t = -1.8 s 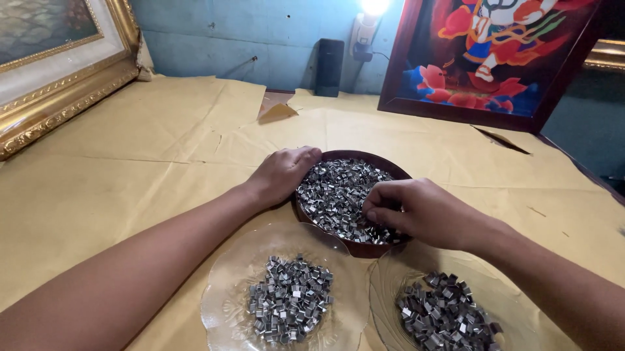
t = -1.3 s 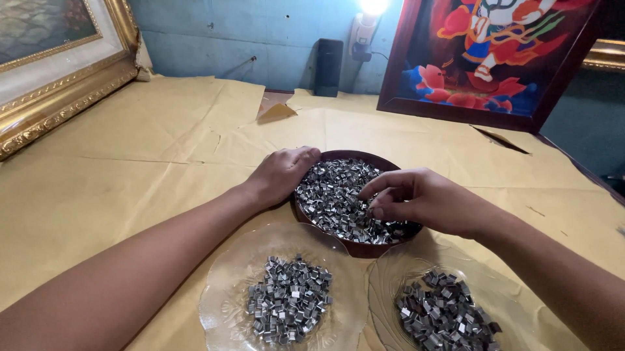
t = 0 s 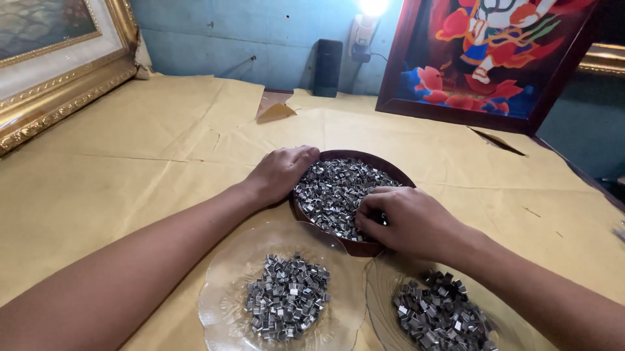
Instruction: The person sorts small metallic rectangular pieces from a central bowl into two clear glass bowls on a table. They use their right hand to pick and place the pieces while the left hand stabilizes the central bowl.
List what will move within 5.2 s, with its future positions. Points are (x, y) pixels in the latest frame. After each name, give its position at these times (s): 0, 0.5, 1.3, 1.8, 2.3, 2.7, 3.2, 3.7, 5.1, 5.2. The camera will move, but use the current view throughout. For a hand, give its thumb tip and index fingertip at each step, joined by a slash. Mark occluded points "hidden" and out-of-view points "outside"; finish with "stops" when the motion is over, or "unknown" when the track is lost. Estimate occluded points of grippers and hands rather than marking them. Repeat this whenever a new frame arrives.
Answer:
right hand: (356, 224)/(367, 224) (358, 218)/(368, 219) (360, 222)/(360, 220) (363, 217)/(367, 217) (358, 228)/(359, 223) (357, 230)/(364, 227) (357, 221)/(357, 221) (361, 230)/(365, 232) (368, 221)/(364, 220) (370, 224)/(364, 224)

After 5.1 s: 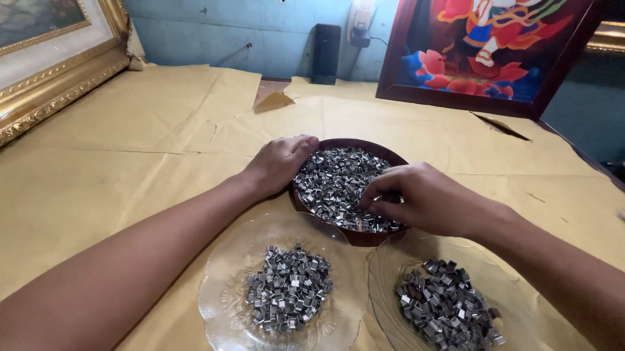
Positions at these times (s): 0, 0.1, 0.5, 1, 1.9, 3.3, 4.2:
small metal rectangular piece: hidden hidden hidden hidden hidden (404, 221) (350, 269)
right hand: (368, 210)/(365, 209) (370, 212)/(365, 212) (372, 220)/(366, 218) (372, 195)/(369, 195) (364, 216)/(365, 208) (404, 231)/(398, 226) (352, 276)/(328, 276)

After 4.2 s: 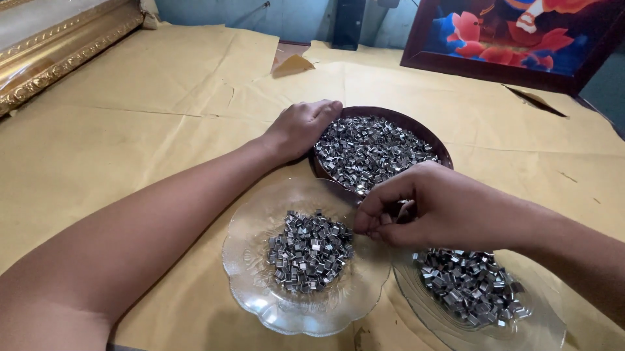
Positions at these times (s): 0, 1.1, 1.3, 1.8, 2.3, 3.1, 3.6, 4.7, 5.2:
small metal rectangular piece: (374, 228) (439, 228) (451, 245) hidden hidden hidden hidden hidden hidden
left hand: (339, 103)/(342, 109) (342, 104)/(339, 124) (343, 103)/(339, 124) (343, 99)/(337, 125) (342, 94)/(344, 112) (345, 95)/(347, 113) (343, 92)/(345, 113) stops
right hand: (376, 234)/(351, 234) (448, 230)/(425, 235) (456, 250)/(435, 243) (427, 178)/(410, 172) (386, 192)/(384, 187) (406, 151)/(400, 152) (397, 174)/(385, 172) (394, 174)/(394, 167) (385, 180)/(381, 172)

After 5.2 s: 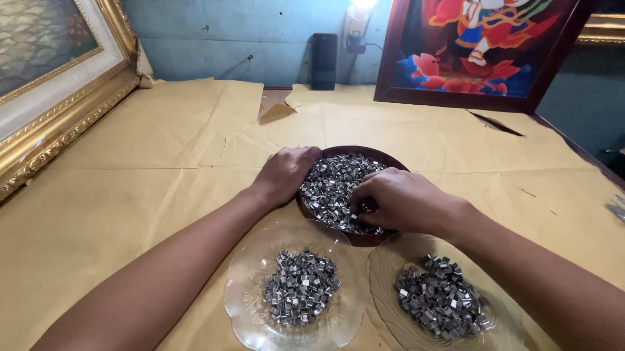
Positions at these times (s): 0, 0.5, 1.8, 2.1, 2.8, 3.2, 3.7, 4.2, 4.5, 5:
left hand: (316, 147)/(319, 161) (316, 148)/(319, 162) (318, 146)/(319, 165) (318, 148)/(319, 164) (317, 149)/(319, 164) (317, 148)/(318, 166) (317, 148)/(316, 166) (317, 148)/(303, 175) (316, 150)/(319, 164) (316, 147)/(318, 164)
right hand: (358, 220)/(355, 212) (364, 215)/(355, 213) (368, 202)/(359, 209) (365, 208)/(351, 214) (354, 225)/(348, 219) (364, 208)/(361, 204) (369, 213)/(370, 206) (410, 218)/(387, 220) (393, 196)/(389, 196) (382, 197)/(380, 190)

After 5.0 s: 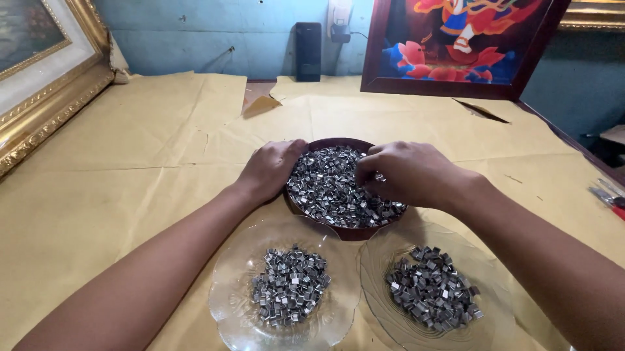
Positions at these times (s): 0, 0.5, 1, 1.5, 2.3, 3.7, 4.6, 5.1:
small metal rectangular piece: hidden hidden hidden (357, 192) (384, 223) hidden hidden hidden
small metal rectangular piece: hidden hidden hidden hidden hidden (356, 205) (313, 221) (290, 264)
left hand: (299, 141)/(303, 158) (300, 140)/(302, 159) (300, 140)/(302, 159) (299, 141)/(301, 161) (301, 141)/(284, 169) (300, 140)/(305, 157) (300, 141)/(305, 158) (297, 143)/(293, 169)
right hand: (368, 189)/(366, 182) (358, 201)/(354, 197) (359, 195)/(349, 199) (358, 190)/(356, 195) (395, 224)/(382, 231) (356, 211)/(359, 206) (320, 223)/(316, 215) (292, 270)/(288, 262)

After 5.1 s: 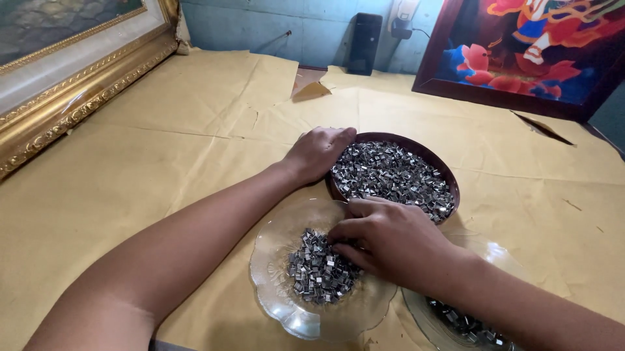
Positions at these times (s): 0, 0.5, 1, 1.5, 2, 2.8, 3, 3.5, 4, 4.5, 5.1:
small metal rectangular piece: hidden hidden hidden hidden hidden (425, 198) (412, 188) (443, 228) (446, 235) (442, 233) (454, 259)
left hand: (353, 129)/(341, 155) (357, 129)/(339, 155) (360, 128)/(359, 135) (398, 191)/(404, 188) (397, 188)/(406, 185) (426, 199)/(429, 196) (411, 189)/(414, 185) (438, 225)/(447, 228) (439, 234)/(456, 229) (433, 236)/(457, 223) (459, 264)/(467, 259)
right hand: (334, 250)/(329, 241) (449, 202)/(451, 205) (439, 143)/(444, 144) (432, 148)/(433, 154) (432, 150)/(435, 158) stops

